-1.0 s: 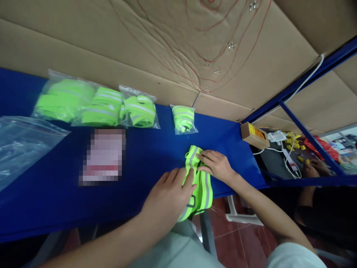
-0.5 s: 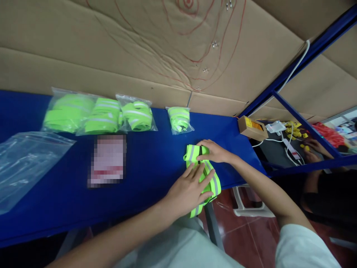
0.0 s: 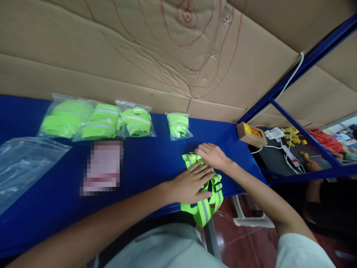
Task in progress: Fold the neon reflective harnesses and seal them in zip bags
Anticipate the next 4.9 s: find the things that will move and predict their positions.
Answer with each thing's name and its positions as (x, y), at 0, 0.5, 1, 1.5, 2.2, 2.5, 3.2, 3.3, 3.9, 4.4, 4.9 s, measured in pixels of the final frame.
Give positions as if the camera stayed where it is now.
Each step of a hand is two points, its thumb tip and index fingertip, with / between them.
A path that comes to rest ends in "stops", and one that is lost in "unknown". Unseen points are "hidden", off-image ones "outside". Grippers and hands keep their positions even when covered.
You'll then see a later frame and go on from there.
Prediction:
neon reflective harness: (203, 186) (201, 188) (205, 186) (206, 181) (208, 176) (208, 176) (209, 177) (209, 176) (209, 171) stops
left hand: (212, 196)/(216, 175) (207, 196)/(214, 185) (212, 219)/(218, 202) (213, 213)/(219, 191) (216, 195)/(219, 176) (220, 219)/(224, 190) (195, 159)/(193, 143) (194, 159)/(195, 143) (205, 156)/(204, 149) (205, 180)/(207, 176) (217, 208)/(224, 192)
right hand: (198, 155)/(197, 155) (198, 171)/(193, 159) (201, 182)/(201, 170) (203, 170)/(203, 164) (206, 155)/(202, 147) (208, 155)/(203, 147) (205, 160)/(204, 145) (207, 159)/(206, 144) (216, 154)/(213, 139) (207, 153)/(204, 140) (203, 154)/(200, 144)

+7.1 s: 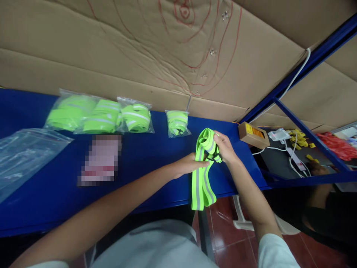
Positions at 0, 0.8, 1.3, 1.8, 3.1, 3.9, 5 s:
neon reflective harness: (205, 164) (194, 173) (191, 165) (183, 151) (176, 145) (194, 144) (187, 174)
clear zip bag: (30, 158) (30, 158) (30, 158) (30, 158) (30, 158) (30, 158) (154, 173)
left hand: (214, 165)/(213, 160) (205, 172)/(208, 172) (200, 161)/(203, 161) (191, 144)/(197, 146) (171, 136)/(175, 133) (116, 138)/(92, 110) (164, 187)/(171, 155)
right hand: (213, 135)/(207, 139) (191, 151)/(193, 145) (189, 152)/(189, 145) (193, 163)/(182, 149) (179, 161)/(178, 139) (192, 144)/(195, 135) (179, 174)/(180, 171)

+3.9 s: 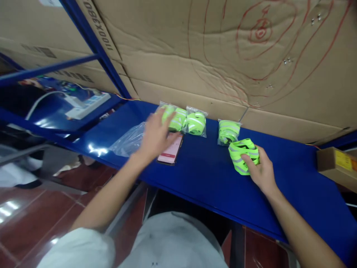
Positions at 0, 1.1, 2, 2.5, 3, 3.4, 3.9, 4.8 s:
neon reflective harness: (244, 156) (231, 183) (226, 173) (224, 171) (221, 168) (204, 177) (207, 178) (212, 187)
clear zip bag: (128, 141) (203, 170) (197, 168) (198, 169) (201, 168) (205, 175) (208, 175) (213, 183)
left hand: (184, 135)/(176, 114) (207, 186)/(220, 159) (221, 189)/(219, 153) (225, 188)/(222, 159) (231, 182)/(220, 156) (232, 181)/(226, 163) (214, 158)/(212, 150) (216, 161)/(214, 162)
right hand: (242, 155)/(246, 146) (224, 180)/(224, 178) (227, 172)/(222, 161) (225, 174)/(226, 159) (231, 165)/(225, 158) (226, 172)/(217, 172) (230, 170)/(227, 165) (230, 170)/(231, 173)

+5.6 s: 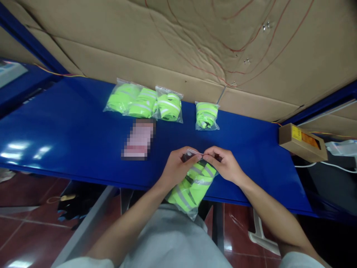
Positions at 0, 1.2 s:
left hand: (203, 156)/(201, 157) (184, 154)/(185, 160)

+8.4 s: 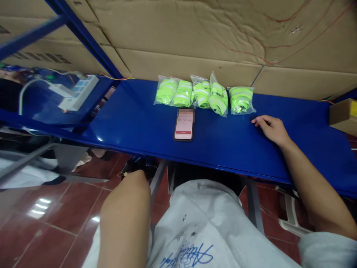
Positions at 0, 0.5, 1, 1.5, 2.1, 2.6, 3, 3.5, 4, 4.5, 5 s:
bagged neon harness: (242, 100) (242, 100) (242, 100) (242, 100) (242, 100) (242, 100) (242, 100) (238, 100) (268, 107) (252, 117) (245, 118)
right hand: (256, 118)/(252, 122) (256, 118)/(252, 122) (256, 119)/(251, 124) (256, 119)/(251, 125) (254, 122)/(249, 123) (243, 124)/(232, 109) (221, 139)/(219, 135) (232, 115)/(241, 95) (302, 98)/(275, 103) (285, 100)/(261, 108) (241, 130)/(246, 124)

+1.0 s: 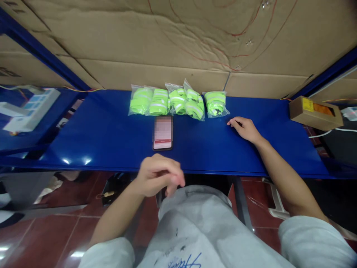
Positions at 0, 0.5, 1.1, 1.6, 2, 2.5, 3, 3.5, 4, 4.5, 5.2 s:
bagged neon harness: (216, 104) (216, 104) (216, 104) (216, 104) (216, 104) (214, 104) (239, 109) (227, 120) (220, 122) stops
left hand: (178, 178)/(178, 184) (230, 168)/(219, 169) (223, 171)/(229, 156) (209, 127)/(203, 147) unknown
right hand: (230, 121)/(228, 125) (230, 121)/(227, 126) (229, 124)/(226, 125) (212, 129)/(202, 115) (199, 144)/(199, 140) (210, 119)/(215, 100) (263, 99)/(244, 105) (251, 102)/(233, 111) (215, 134)/(220, 128) (219, 133)/(219, 134) (232, 124)/(231, 127)

